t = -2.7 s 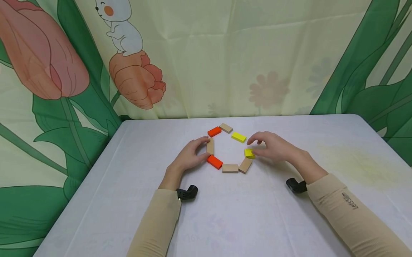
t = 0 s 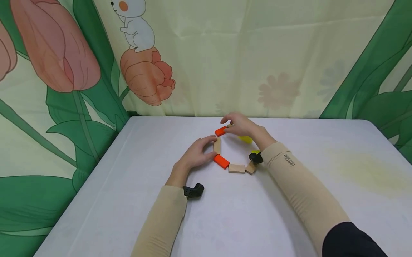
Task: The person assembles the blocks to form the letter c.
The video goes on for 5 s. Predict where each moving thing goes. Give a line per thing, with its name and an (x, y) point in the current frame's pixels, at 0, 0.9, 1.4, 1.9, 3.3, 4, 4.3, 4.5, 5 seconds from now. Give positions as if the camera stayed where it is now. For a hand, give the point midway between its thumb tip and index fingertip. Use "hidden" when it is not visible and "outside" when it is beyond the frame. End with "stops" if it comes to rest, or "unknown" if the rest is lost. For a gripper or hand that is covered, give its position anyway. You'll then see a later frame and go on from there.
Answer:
right hand: (225, 127) (224, 131) (224, 132) (224, 133) (224, 130) (231, 126) (233, 126) stops

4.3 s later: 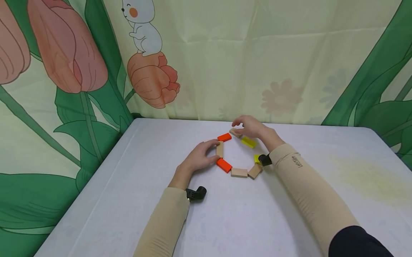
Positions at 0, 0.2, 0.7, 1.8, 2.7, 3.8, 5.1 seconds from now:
right hand: (236, 130) (237, 130) (237, 132) (239, 135) (241, 136) (240, 137) (243, 134)

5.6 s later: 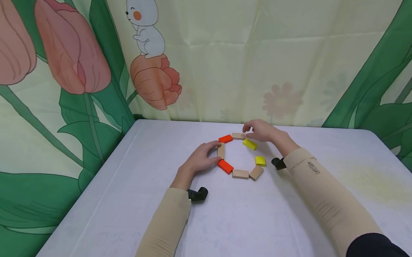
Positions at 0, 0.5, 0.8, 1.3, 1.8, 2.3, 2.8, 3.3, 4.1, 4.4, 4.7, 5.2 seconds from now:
right hand: (247, 135) (251, 138) (253, 142) (253, 145) (255, 145) (256, 143) (256, 143) (256, 142) stops

